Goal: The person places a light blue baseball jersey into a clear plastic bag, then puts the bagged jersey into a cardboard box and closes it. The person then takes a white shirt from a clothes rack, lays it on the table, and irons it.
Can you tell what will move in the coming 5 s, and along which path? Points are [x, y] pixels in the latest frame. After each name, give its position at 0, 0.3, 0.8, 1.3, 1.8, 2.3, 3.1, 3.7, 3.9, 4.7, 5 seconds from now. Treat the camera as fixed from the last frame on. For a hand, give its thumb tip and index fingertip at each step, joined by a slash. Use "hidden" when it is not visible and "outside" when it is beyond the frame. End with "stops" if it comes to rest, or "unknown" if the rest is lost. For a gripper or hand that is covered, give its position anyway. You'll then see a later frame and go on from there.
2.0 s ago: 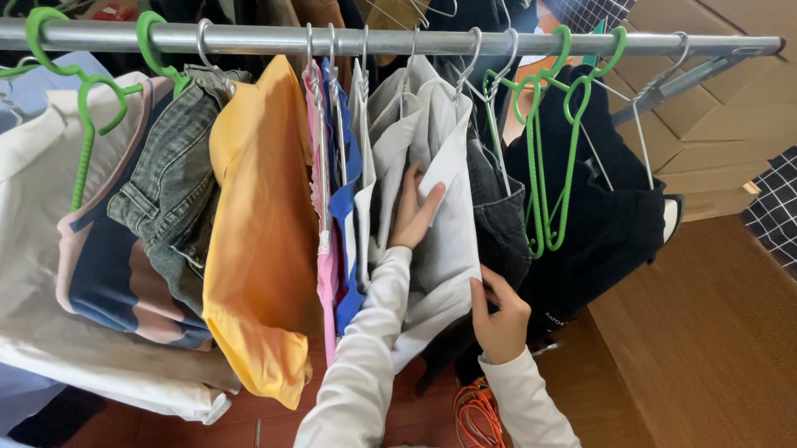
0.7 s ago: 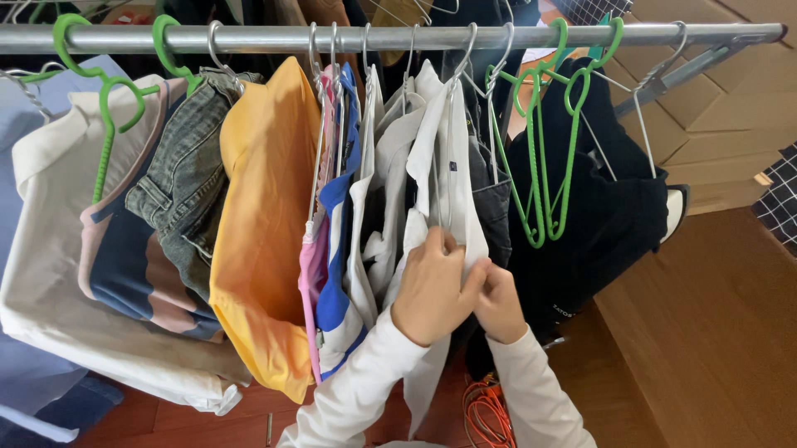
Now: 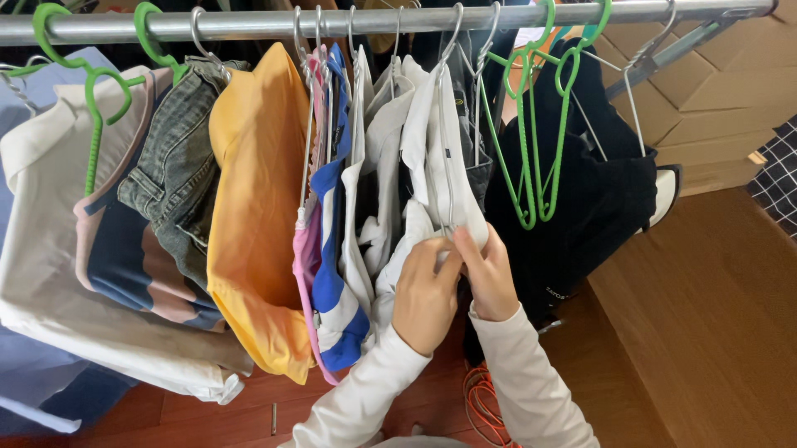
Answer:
white collared shirt: [436, 205] [438, 205] [442, 195] [429, 302] [466, 286] [547, 375] [519, 365] [502, 363] [510, 371] outside outside
silver wire hanger: [445, 143] [447, 148] [425, 139] [421, 101] [421, 153] [428, 150] [428, 150] [428, 150] [428, 150] [428, 150] hidden
left hand: [458, 264]/[463, 255] [459, 284]/[474, 260] [432, 227]/[424, 211] [425, 170]/[425, 158] [433, 256]/[425, 238] [418, 291]/[408, 264] [414, 290]/[422, 296] [404, 258]/[402, 263] [408, 242]/[408, 249] [528, 355]/[536, 351] [544, 335]/[546, 335]
right hand: [464, 238]/[458, 226] [471, 236]/[472, 224] [451, 225]/[463, 221] [434, 227]/[452, 219] [488, 258]/[495, 247] [680, 354]/[641, 304] [711, 406]/[669, 343] outside outside outside outside

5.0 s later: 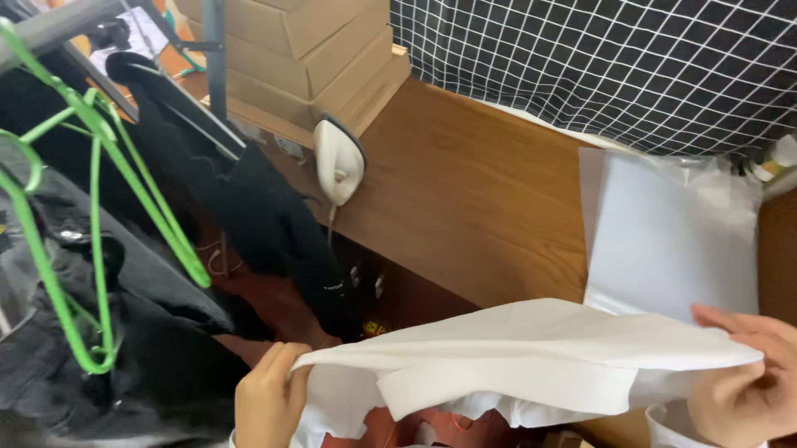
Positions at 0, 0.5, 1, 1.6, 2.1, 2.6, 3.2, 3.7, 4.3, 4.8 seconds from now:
white collared shirt: [523, 363] [505, 377] [657, 320] [480, 219] [450, 209] [484, 252] [477, 224] [476, 231] [474, 236] [472, 223]
left hand: [307, 367]/[311, 363] [357, 300]/[366, 301] [463, 242]/[463, 249] [400, 212]/[404, 215] [436, 223]/[439, 205] [490, 198]/[491, 180] [450, 185]/[447, 169] [468, 171]/[460, 151] [478, 178]/[465, 156] [482, 163]/[458, 144]
right hand: [760, 353]/[720, 364] [793, 445]/outside unknown

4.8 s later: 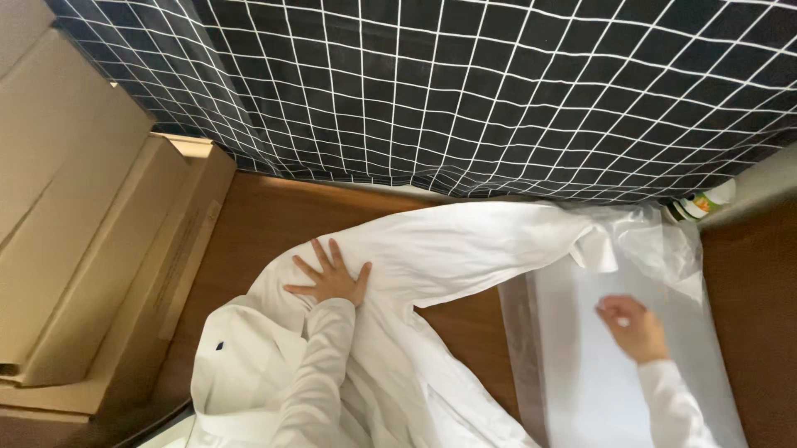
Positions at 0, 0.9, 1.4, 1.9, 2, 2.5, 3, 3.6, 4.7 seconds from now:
white collared shirt: [380, 361] [379, 384] [379, 384] [379, 384] [379, 384] [386, 392] [403, 395] [439, 344] [422, 325]
stack of clear plastic bags: [598, 342] [642, 374] [650, 375] [655, 377] [658, 378] [686, 334] stops
left hand: [369, 269]/[330, 247] [379, 281]/[329, 246] [379, 282]/[328, 246] [377, 281]/[327, 247] [377, 282]/[326, 247] [377, 281]/[326, 246] [365, 276]/[311, 244] [348, 246]/[290, 235] [339, 266]/[325, 247]
right hand: [602, 318]/[609, 313] outside outside/[568, 433] [563, 442]/[566, 405] [578, 434]/[582, 399] outside outside [636, 310]/[644, 324] [598, 306]/[602, 308]

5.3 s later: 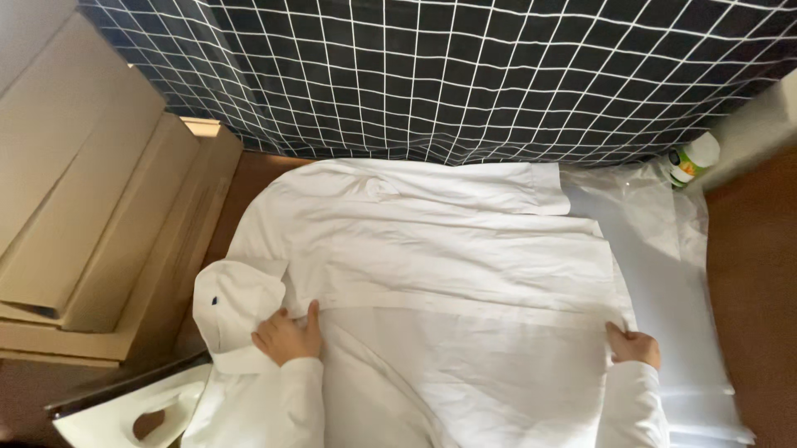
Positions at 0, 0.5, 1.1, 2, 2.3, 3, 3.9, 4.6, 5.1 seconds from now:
white collared shirt: [417, 305] [418, 316] [415, 320] [420, 304] [425, 302] [421, 309] [421, 334] stops
left hand: [318, 311]/[285, 319] [318, 312]/[269, 295] [290, 318]/[261, 291] [361, 224]/[349, 207] [387, 233]/[361, 200] [377, 329]/[385, 305] [308, 344]/[317, 337] [376, 372]/[366, 360] [366, 327]/[355, 329]
right hand: [611, 334]/[612, 353] [643, 357]/[657, 368] [622, 393]/[637, 404] [590, 240]/[596, 245] [594, 224]/[605, 226] [579, 364]/[577, 335] outside outside [535, 430]/[538, 390]

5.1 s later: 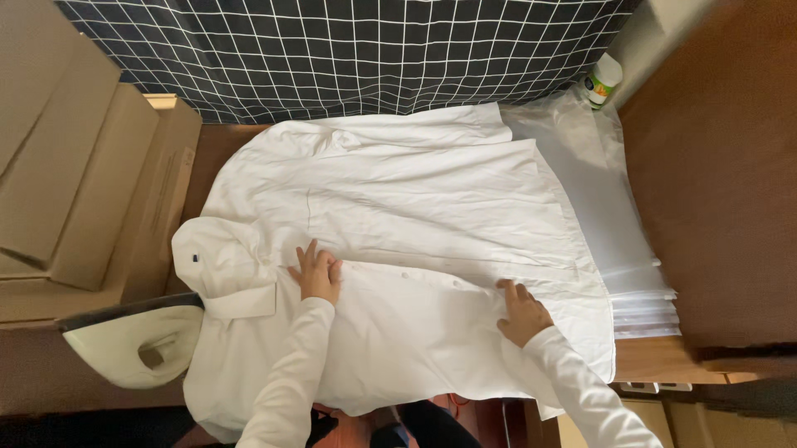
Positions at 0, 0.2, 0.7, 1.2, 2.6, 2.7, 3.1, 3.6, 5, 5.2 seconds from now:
white collared shirt: [398, 265] [395, 261] [397, 257] [389, 258] [391, 224] [389, 222] [390, 228] [391, 235] [392, 257] [392, 257]
cream clothes iron: [135, 345] [135, 345] [135, 345] [135, 345] [135, 345] [135, 345] [135, 345] [135, 345] [116, 330] [81, 367]
left hand: [343, 268]/[333, 271] [344, 261]/[334, 264] [348, 260]/[337, 264] [354, 248]/[338, 231] [344, 186]/[329, 165] [342, 214]/[325, 188] [327, 243]/[298, 221] [361, 312]/[346, 283] [125, 358]/[105, 363] [93, 399]/[64, 408]
right hand: [504, 328]/[502, 294] [548, 318]/[548, 303] [580, 255]/[588, 256] [556, 234]/[562, 227] [491, 168]/[492, 151] [489, 191]/[488, 177] [488, 219]/[500, 197] [482, 309]/[491, 281] [522, 332]/[531, 309] [523, 330]/[532, 308]

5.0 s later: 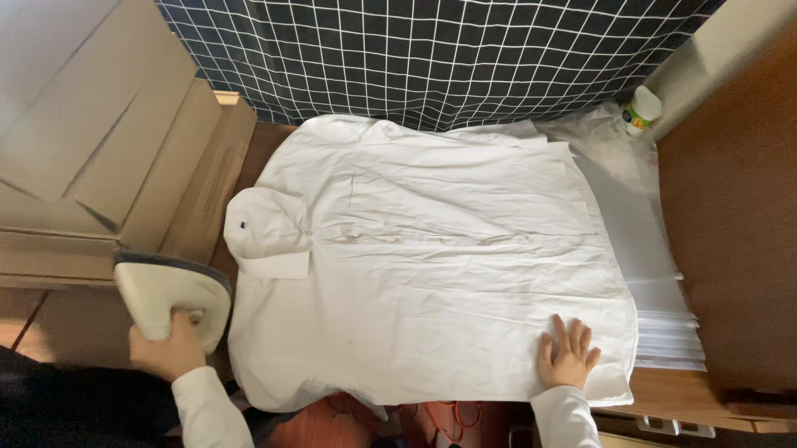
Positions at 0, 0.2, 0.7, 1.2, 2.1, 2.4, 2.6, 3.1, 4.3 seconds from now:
cream clothes iron: [172, 299] [142, 326] [309, 294] [479, 267] [436, 351] [414, 355] [399, 340] [383, 332] [357, 320]
left hand: [180, 324]/[162, 326] [155, 355]/[129, 360] [328, 331]/[318, 332] [527, 314]/[509, 316] [290, 376]/[252, 394] [275, 361]/[249, 377] [285, 368]/[269, 378] [266, 365]/[260, 377] [249, 361]/[243, 377]
right hand: [548, 346]/[559, 324] [548, 344]/[559, 323] [558, 333]/[561, 316] [512, 347]/[516, 335] [469, 371]/[460, 348] [439, 373]/[427, 350] [417, 356]/[411, 332] [397, 346]/[390, 324] [364, 331]/[357, 311]

